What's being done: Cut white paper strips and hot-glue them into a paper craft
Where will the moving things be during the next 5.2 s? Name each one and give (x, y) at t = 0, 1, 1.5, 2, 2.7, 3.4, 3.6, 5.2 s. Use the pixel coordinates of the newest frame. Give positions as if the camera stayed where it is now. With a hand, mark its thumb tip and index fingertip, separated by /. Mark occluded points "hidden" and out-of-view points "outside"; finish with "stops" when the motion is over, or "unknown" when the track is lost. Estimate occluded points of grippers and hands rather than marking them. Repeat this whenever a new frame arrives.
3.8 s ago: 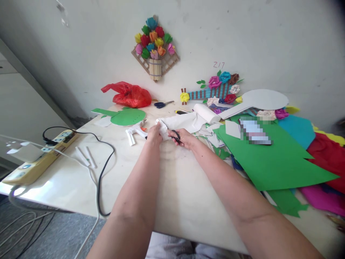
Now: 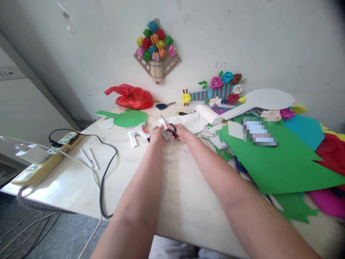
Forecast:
black-handled scissors: (169, 127) (169, 126) (171, 122) (179, 118) (204, 122) (188, 141) (187, 148) (186, 151)
long white paper sheet: (185, 122) (185, 121) (190, 123) (173, 128) (183, 127) (182, 127) (182, 127) (184, 124)
small white paper tube: (162, 124) (163, 125) (158, 124) (158, 115) hidden hidden (164, 150) (164, 150)
left hand: (165, 124)/(162, 126) (166, 124)/(162, 126) (161, 123)/(159, 125) (159, 114)/(159, 118) (167, 131)/(163, 129) (167, 131)/(163, 129) (168, 130)/(163, 127) (171, 127)/(169, 125)
right hand: (165, 123)/(167, 131) (165, 122)/(169, 130) (169, 117)/(168, 125) (172, 124)/(176, 119) (202, 129)/(203, 127) (189, 148)/(190, 143) (193, 154)/(190, 150) (183, 135)/(179, 131)

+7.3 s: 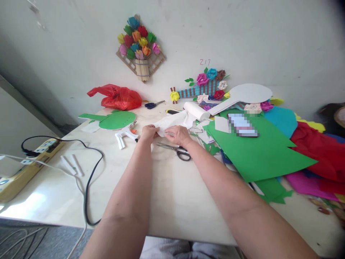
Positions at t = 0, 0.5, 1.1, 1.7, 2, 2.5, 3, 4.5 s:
narrow white paper strip: hidden hidden hidden (166, 128) (171, 130) (163, 124) (158, 129) (156, 132)
left hand: (160, 128)/(156, 127) (157, 123)/(156, 123) (162, 129)/(156, 124) (163, 134)/(154, 124) (162, 135)/(155, 124) (162, 137)/(154, 126) (161, 135)/(155, 127) (153, 134)/(153, 126)
right hand: (166, 134)/(166, 133) (185, 133)/(182, 132) (190, 133)/(187, 131) (166, 135)/(164, 132) (171, 134)/(170, 133) (162, 130)/(163, 129) (159, 132)/(159, 134) (157, 134)/(160, 134)

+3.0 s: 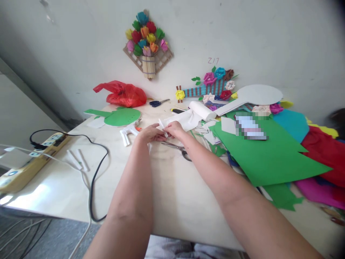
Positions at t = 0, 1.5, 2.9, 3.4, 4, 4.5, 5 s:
white hot glue gun: (130, 129) (130, 129) (130, 129) (130, 129) (132, 130) (136, 122) (168, 109)
long white paper sheet: (181, 119) (180, 121) hidden (176, 123) (169, 129) stops
left hand: (166, 134)/(159, 125) (158, 132)/(158, 124) (148, 118)/(146, 113) (118, 127)/(113, 121) (129, 139)/(119, 129) (126, 139)/(121, 129) (149, 127)/(147, 121)

